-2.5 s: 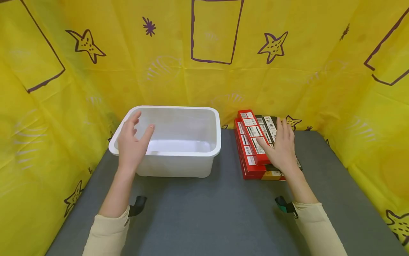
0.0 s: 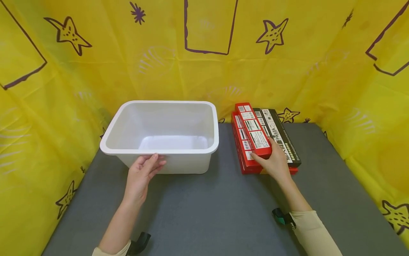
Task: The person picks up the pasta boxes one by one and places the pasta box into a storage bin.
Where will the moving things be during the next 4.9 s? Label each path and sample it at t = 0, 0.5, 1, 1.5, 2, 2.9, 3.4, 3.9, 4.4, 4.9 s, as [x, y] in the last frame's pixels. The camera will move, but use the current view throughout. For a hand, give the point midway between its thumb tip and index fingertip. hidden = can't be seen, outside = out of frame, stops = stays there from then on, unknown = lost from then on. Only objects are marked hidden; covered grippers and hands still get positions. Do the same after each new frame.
red pasta box: [253, 129] [255, 129] [257, 127] [258, 124] [250, 116] [208, 117] [187, 121] [178, 130] [170, 130] [174, 142]
right hand: [260, 146] [266, 144] [270, 142] [274, 139] [276, 134] [240, 121] [213, 117] [189, 119] [181, 121] [185, 115]

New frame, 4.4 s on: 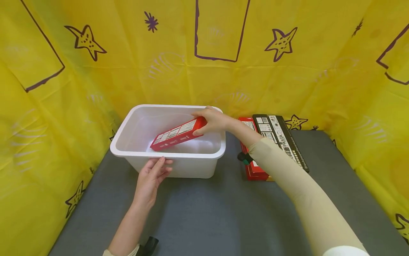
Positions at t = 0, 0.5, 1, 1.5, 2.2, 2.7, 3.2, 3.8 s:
red pasta box: [178, 134] [182, 145] stops
right hand: [190, 125] [194, 119] [212, 111] [250, 118] [284, 137] [296, 151] [297, 158] [297, 162]

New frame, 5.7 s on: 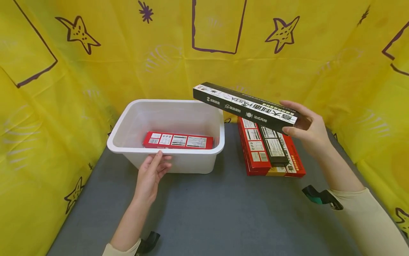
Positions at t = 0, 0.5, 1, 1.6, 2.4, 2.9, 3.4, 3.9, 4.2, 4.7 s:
black pasta box with large PASTA lettering: [246, 107] [212, 114] [192, 122] [178, 126] [178, 137] stops
right hand: [283, 116] [240, 113] [211, 115] [191, 118] [199, 116] [229, 112] [256, 119] [274, 131] [276, 138] [276, 146]

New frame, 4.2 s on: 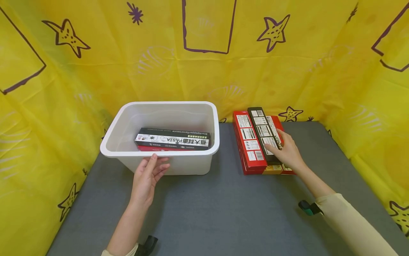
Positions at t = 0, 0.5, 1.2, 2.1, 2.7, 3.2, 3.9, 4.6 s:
black pasta box with white labels: [264, 134] [265, 132] [267, 133] [272, 132] [278, 128] [273, 117] [233, 112] [199, 121]
right hand: [271, 137] [271, 145] [277, 148] [285, 145] [294, 139] [294, 129] [263, 116] [225, 118]

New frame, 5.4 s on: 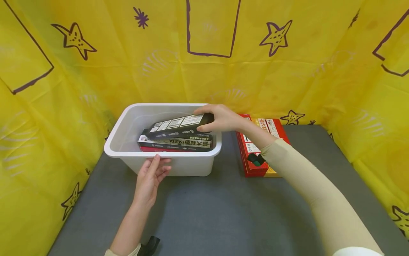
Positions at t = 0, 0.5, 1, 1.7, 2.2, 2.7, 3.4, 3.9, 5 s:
red pasta box: [251, 144] [251, 144] [251, 144] [251, 144] [251, 144] [251, 144] [251, 140] [252, 139] [258, 134]
right hand: [194, 122] [193, 122] [221, 114] [250, 127] [258, 144] [257, 155] [254, 160] [256, 157] [269, 145]

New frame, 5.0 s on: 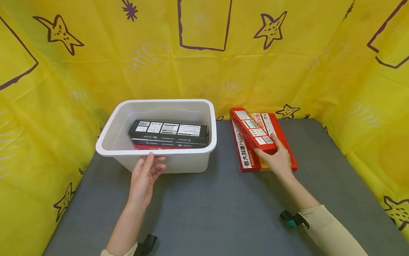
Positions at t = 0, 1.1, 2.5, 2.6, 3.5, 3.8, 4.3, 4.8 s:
red pasta box: [253, 130] [258, 109] [168, 136] [164, 139] hidden hidden hidden hidden
right hand: [264, 140] [287, 119] [163, 131] [161, 134] [196, 112] [217, 112] [242, 122] [265, 129]

